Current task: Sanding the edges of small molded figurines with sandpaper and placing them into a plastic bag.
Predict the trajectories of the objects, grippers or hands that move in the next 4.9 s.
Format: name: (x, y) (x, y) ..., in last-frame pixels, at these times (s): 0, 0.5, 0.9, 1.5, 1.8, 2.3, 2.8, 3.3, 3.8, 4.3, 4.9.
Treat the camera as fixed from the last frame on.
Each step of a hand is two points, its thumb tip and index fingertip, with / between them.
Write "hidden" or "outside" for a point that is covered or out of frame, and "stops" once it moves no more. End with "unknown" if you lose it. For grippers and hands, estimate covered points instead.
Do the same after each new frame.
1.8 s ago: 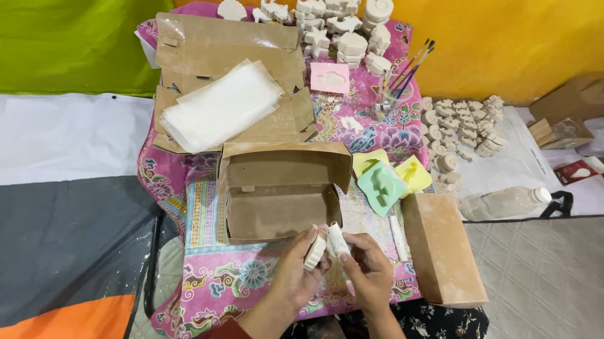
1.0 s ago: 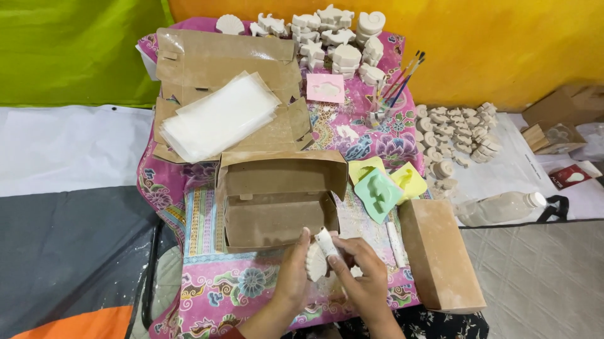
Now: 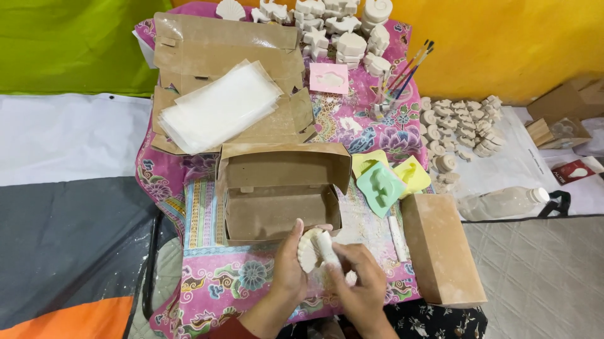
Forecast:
white scallop shell figurine: (308, 251) (316, 246) (308, 248) (311, 244) (308, 254) (317, 264) (316, 258) (313, 246) (318, 230) (310, 237) (306, 233)
rolled white sandpaper: (327, 250) (312, 263) (368, 232) (343, 243) (321, 250) (332, 245) (333, 236) (337, 239) (312, 248) (320, 237) (316, 239)
left hand: (298, 222)/(328, 230) (300, 221)/(331, 234) (286, 221)/(321, 229) (297, 225)/(312, 228) (306, 225)/(317, 228) (323, 235)/(328, 236) (322, 237)/(327, 237) (313, 230)/(327, 228) (303, 220)/(312, 217) (300, 222)/(297, 219) (294, 220)/(306, 217)
right hand: (328, 263)/(334, 246) (314, 273)/(317, 256) (369, 242)/(374, 227) (345, 256)/(348, 237) (326, 265)/(326, 245) (337, 253)/(331, 236) (337, 248)/(338, 228) (342, 251)/(342, 230) (323, 258)/(322, 245) (328, 244)/(330, 233) (329, 241)/(326, 236)

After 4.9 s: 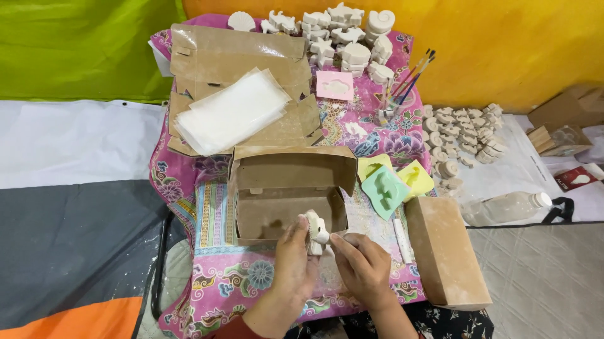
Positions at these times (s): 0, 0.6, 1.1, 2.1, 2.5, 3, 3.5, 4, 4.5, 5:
white scallop shell figurine: (313, 233) (308, 229) (313, 228) (314, 230) (317, 229) (317, 231) (312, 242) (313, 242) (323, 256) (325, 256)
rolled white sandpaper: (324, 238) (332, 236) (315, 246) (313, 240) (313, 244) (315, 241) (329, 234) (340, 226) (333, 241) (345, 231)
left hand: (302, 220)/(313, 217) (294, 215)/(303, 210) (299, 214)/(309, 205) (299, 217)/(325, 216) (303, 219)/(327, 219) (304, 219)/(321, 220) (304, 222)/(323, 219) (295, 221)/(318, 223) (317, 236)/(332, 241) (315, 236)/(333, 240)
right hand: (337, 240)/(334, 235) (337, 247)/(343, 234) (329, 249)/(322, 242) (317, 253)/(318, 235) (315, 258)/(319, 240) (318, 254)/(322, 236) (328, 250)/(331, 233) (339, 243)/(343, 226) (339, 253)/(336, 235) (348, 245)/(347, 226)

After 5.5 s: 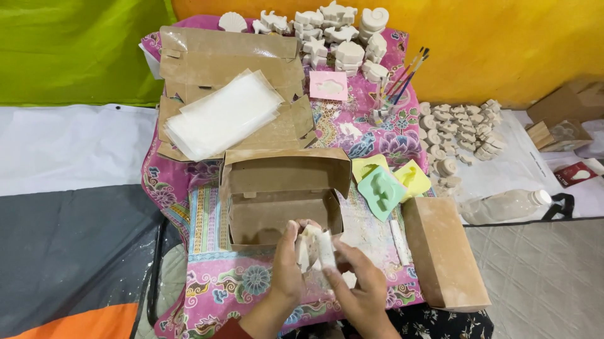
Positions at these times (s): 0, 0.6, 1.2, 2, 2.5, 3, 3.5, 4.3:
white scallop shell figurine: (306, 249) (303, 251) (312, 252) (315, 253) (317, 249) (324, 248) (314, 241) (320, 235)
rolled white sandpaper: (327, 251) (315, 244) (336, 221) (335, 221) (342, 245) (340, 243) (330, 240) (314, 256)
left hand: (290, 224)/(317, 228) (290, 221)/(313, 225) (295, 233)/(314, 234) (305, 234)/(316, 234) (303, 228)/(311, 238) (312, 224)/(329, 232) (302, 216)/(321, 224) (304, 213)/(329, 220)
right hand: (326, 268)/(335, 243) (316, 261)/(320, 238) (336, 235)/(345, 214) (333, 232)/(344, 211) (341, 259)/(357, 237) (340, 259)/(345, 244) (343, 255)/(337, 245) (322, 276)/(320, 258)

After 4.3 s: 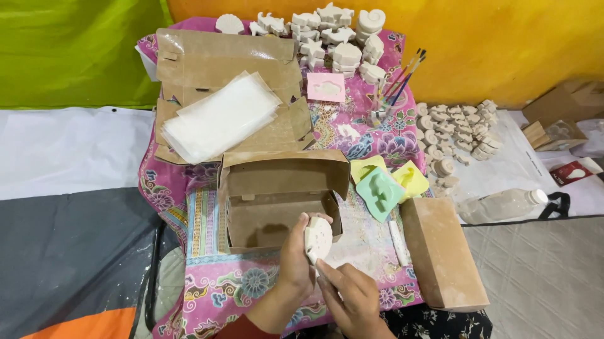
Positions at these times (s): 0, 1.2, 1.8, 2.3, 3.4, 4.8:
rolled white sandpaper: (313, 259) (336, 241) (341, 229) (330, 240) (329, 239) (337, 236)
left hand: (304, 216)/(329, 222) (294, 217)/(320, 218) (283, 224)/(313, 219) (298, 222)/(309, 220) (295, 224)/(313, 221) (317, 226)/(324, 226)
right hand: (321, 279)/(319, 261) (338, 258)/(341, 238) (341, 245)/(349, 225) (328, 255)/(342, 228) (329, 255)/(338, 231) (342, 250)/(344, 226)

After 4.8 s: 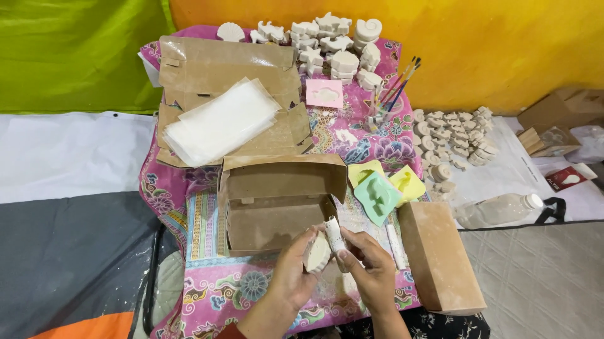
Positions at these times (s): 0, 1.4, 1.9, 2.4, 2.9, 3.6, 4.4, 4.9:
rolled white sandpaper: (336, 240) (329, 246) (325, 239) (336, 238) (318, 251) (341, 239) (337, 240) (324, 249)
left hand: (316, 231)/(323, 230) (320, 237)/(331, 240) (313, 240)/(326, 242) (299, 229)/(325, 230) (296, 226)/(333, 226) (295, 226)/(328, 225) (298, 228)/(305, 228) (300, 228)/(319, 235)
right hand: (340, 254)/(342, 230) (338, 257)/(335, 238) (331, 253)/(332, 233) (339, 253)/(341, 237) (319, 268)/(324, 250) (342, 254)/(346, 241) (342, 254)/(345, 236) (330, 262)/(332, 242)

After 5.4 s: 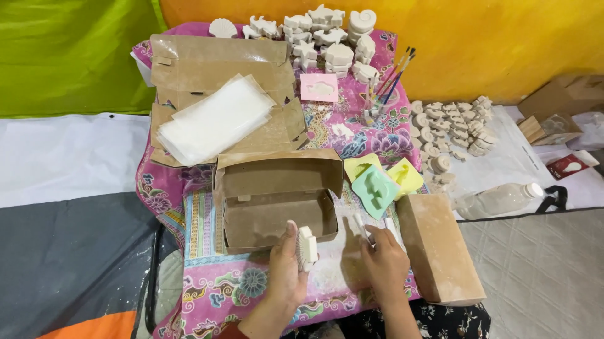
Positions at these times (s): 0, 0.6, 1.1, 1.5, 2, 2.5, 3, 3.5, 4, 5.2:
white scallop shell figurine: (306, 249) (307, 249) (310, 253) (314, 260) (306, 254) (309, 261) (310, 255) (312, 249) (338, 275) (344, 265)
rolled white sandpaper: (362, 229) (351, 234) (350, 239) (324, 241) (334, 240) (322, 242) (334, 233) (354, 235) (348, 232) (344, 237)
left hand: (289, 225)/(308, 229) (299, 222)/(310, 230) (307, 224)/(315, 228) (310, 235)/(315, 232) (306, 225)/(312, 234) (294, 228)/(324, 240) (299, 228)/(319, 238) (294, 226)/(308, 235) (336, 251)/(342, 249) (343, 227)/(340, 244)
right hand: (362, 238)/(366, 228) (346, 244)/(355, 243) (356, 244)/(349, 242) (334, 248)/(325, 233) (344, 248)/(337, 234) (325, 254)/(327, 235) (338, 252)/(339, 236) (354, 241)/(355, 227) (355, 239)/(343, 212) (352, 263)/(344, 249)

